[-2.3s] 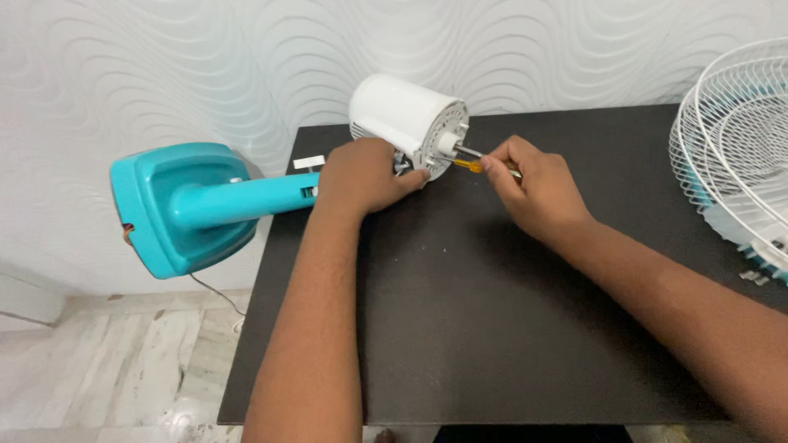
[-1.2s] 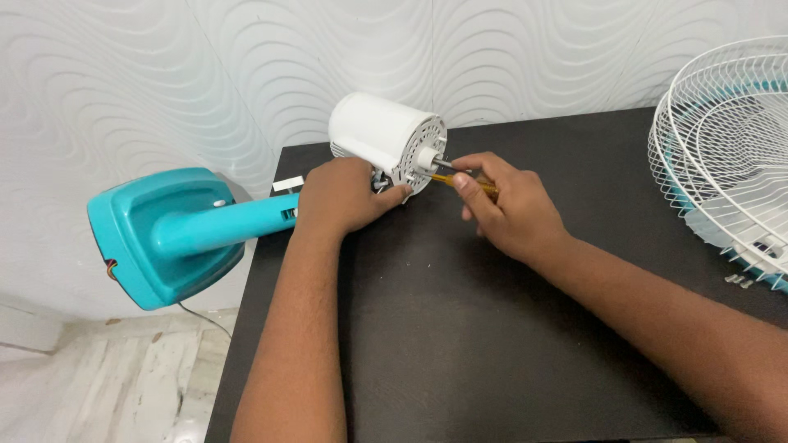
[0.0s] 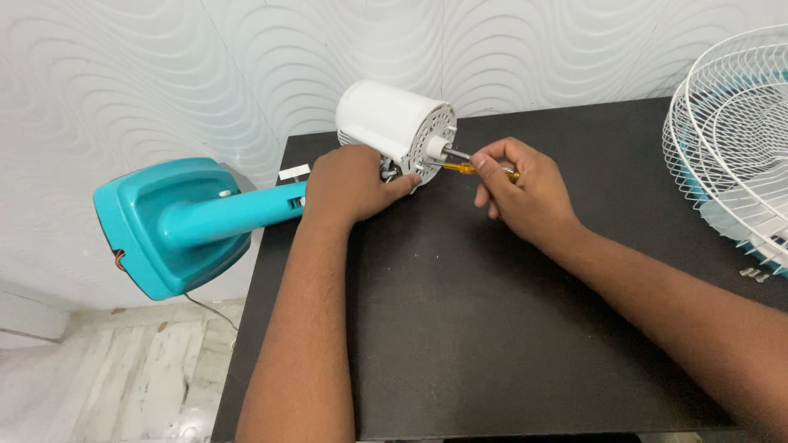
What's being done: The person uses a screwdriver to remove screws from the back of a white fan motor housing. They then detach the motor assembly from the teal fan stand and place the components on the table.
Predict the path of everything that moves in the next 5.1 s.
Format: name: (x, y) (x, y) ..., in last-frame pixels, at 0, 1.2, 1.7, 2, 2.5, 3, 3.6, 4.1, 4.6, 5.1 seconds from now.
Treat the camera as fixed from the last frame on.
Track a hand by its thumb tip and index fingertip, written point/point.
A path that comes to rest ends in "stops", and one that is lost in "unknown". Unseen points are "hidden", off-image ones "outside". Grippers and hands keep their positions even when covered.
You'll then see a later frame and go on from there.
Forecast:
yellow-handled screwdriver: (468, 170) (463, 182) (462, 184) (459, 181) (460, 181) (465, 177) (465, 179) (463, 179) (461, 179) (456, 184)
right hand: (477, 159)/(475, 170) (461, 195)/(466, 192) (473, 178)/(464, 178) (467, 188)/(464, 178) (469, 187)/(464, 178) (469, 182)/(466, 173) (467, 183)/(465, 174) (467, 184)/(466, 175) (466, 185)/(464, 176) (462, 193)/(461, 179)

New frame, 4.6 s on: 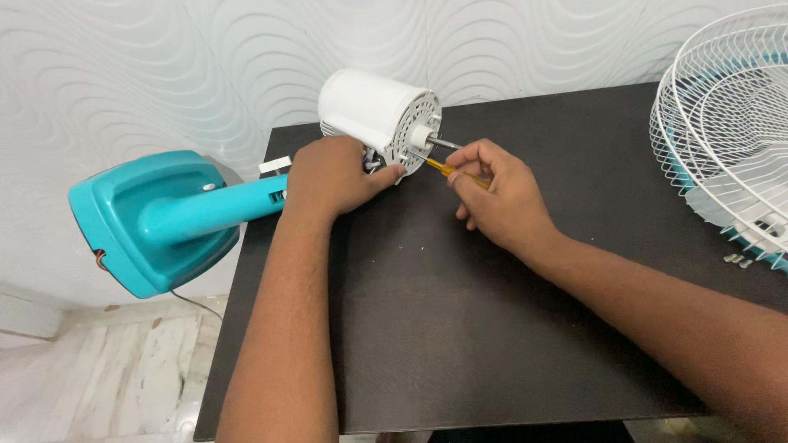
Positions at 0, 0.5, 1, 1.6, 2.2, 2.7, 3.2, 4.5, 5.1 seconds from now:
right hand: (452, 177)/(452, 168) (449, 184)/(448, 170) (449, 172)/(446, 160) (443, 167)/(450, 149) (440, 175)/(436, 160) (448, 178)/(448, 164) (456, 159)/(460, 162) (456, 159)/(459, 162) (460, 146)/(461, 167)

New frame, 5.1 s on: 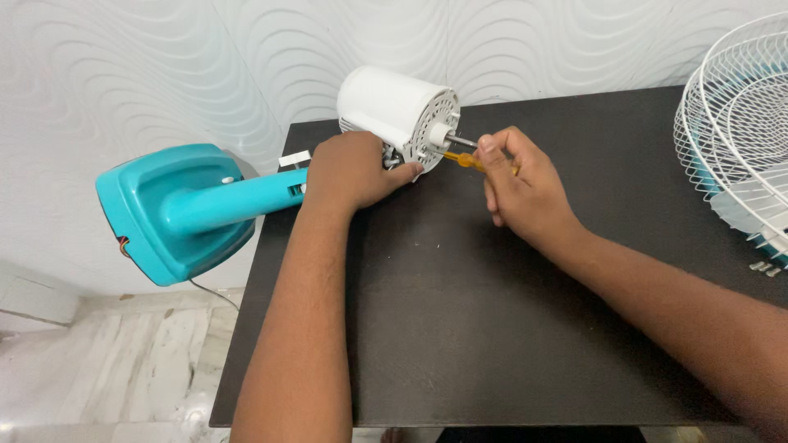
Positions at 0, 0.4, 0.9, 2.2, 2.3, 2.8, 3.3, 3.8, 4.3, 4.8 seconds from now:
yellow-handled screwdriver: (468, 160) (472, 146) (471, 150) (467, 157) (471, 159) (475, 158) (473, 162) (466, 165) (484, 185) (552, 311)
teal fan stand with white motor: (289, 188) (289, 187) (289, 188) (291, 190) (292, 188) (291, 190) (297, 189) (298, 192) (309, 214) (324, 291)
left hand: (416, 176)/(373, 177) (416, 173)/(375, 170) (415, 173)/(375, 171) (417, 171)/(376, 170) (415, 175)/(375, 177) (418, 172)/(376, 174) (420, 173)/(378, 173) (413, 172)/(376, 172) (425, 194)/(395, 188) (468, 288)/(440, 265)
right hand: (478, 142)/(478, 163) (476, 156)/(474, 158) (494, 129)/(480, 146) (477, 155)/(484, 155) (471, 163)/(478, 156) (471, 169)/(477, 163) (470, 161)/(473, 160) (458, 162)/(467, 160) (479, 185)/(485, 176) (535, 319)/(552, 284)

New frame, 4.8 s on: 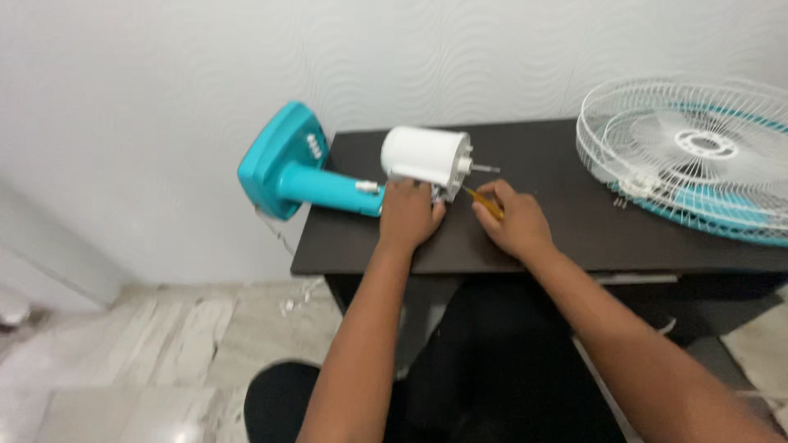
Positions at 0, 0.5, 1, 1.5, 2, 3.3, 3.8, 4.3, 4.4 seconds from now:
yellow-handled screwdriver: (483, 201) (474, 207) (490, 205) (507, 193) (515, 199) (492, 194) (493, 192) stops
left hand: (444, 201)/(429, 189) (426, 191)/(421, 189) (432, 195)/(426, 192) stops
right hand: (474, 203)/(483, 188) (468, 210)/(469, 196) (480, 204)/(482, 199) (507, 187)/(507, 185) (521, 190)/(517, 190) (488, 193)/(491, 190) (489, 189)/(491, 192) (491, 182)/(496, 190) (492, 181)/(498, 191)

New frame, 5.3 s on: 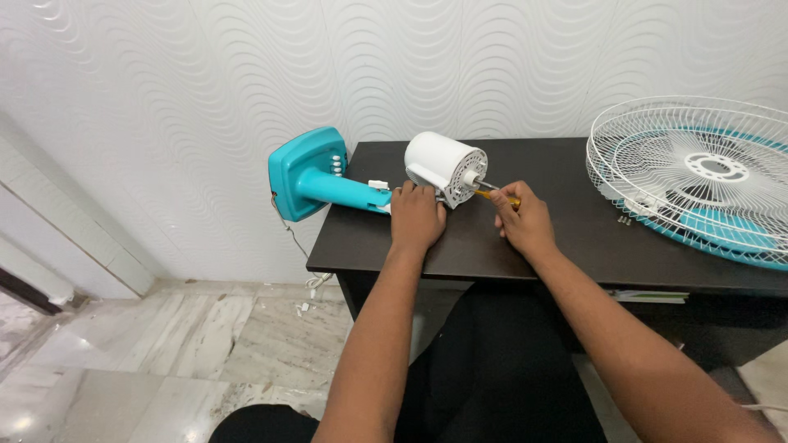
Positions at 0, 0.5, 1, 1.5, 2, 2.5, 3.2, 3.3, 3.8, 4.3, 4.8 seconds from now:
yellow-handled screwdriver: (492, 197) (492, 199) (489, 200) (489, 203) (488, 212) (470, 222) stops
right hand: (490, 192)/(498, 202) (490, 203)/(496, 194) (485, 202)/(495, 195) (484, 206)/(491, 198) (474, 216)/(481, 204) (475, 202)/(476, 191) (464, 197)/(466, 184) (465, 195)/(467, 181) (461, 200)/(466, 186) (463, 196)/(467, 187) (462, 191)/(466, 184)

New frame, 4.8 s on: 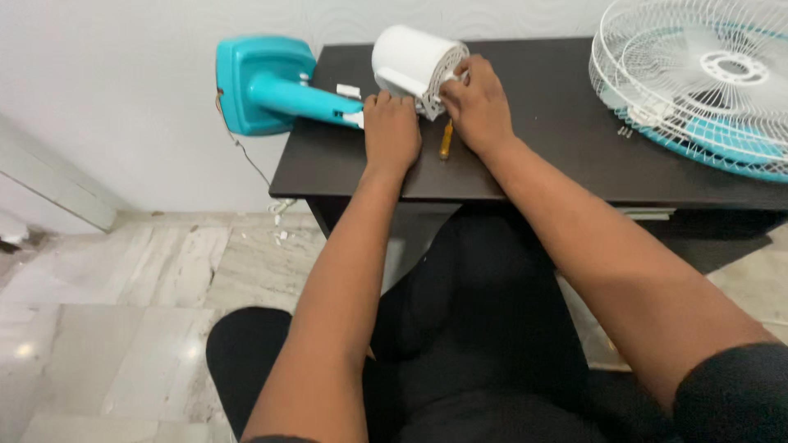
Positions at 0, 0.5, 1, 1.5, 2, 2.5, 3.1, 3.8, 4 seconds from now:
teal fan stand with white motor: (341, 111) (344, 110) (341, 103) (339, 108) (340, 108) (346, 105) (354, 104) stops
left hand: (411, 113)/(410, 113) (412, 114)/(412, 111) (410, 108)/(411, 107) (412, 112)/(410, 110) (415, 111)/(409, 108) (424, 113)/(414, 111) (431, 110)/(422, 108) stops
right hand: (443, 98)/(447, 90) (446, 102)/(450, 91) (457, 82)/(464, 72) (503, 72)/(498, 75) (522, 80)/(507, 86) (515, 100)/(521, 105) (612, 151)/(619, 145) (563, 183)/(593, 161) (549, 178)/(599, 153)

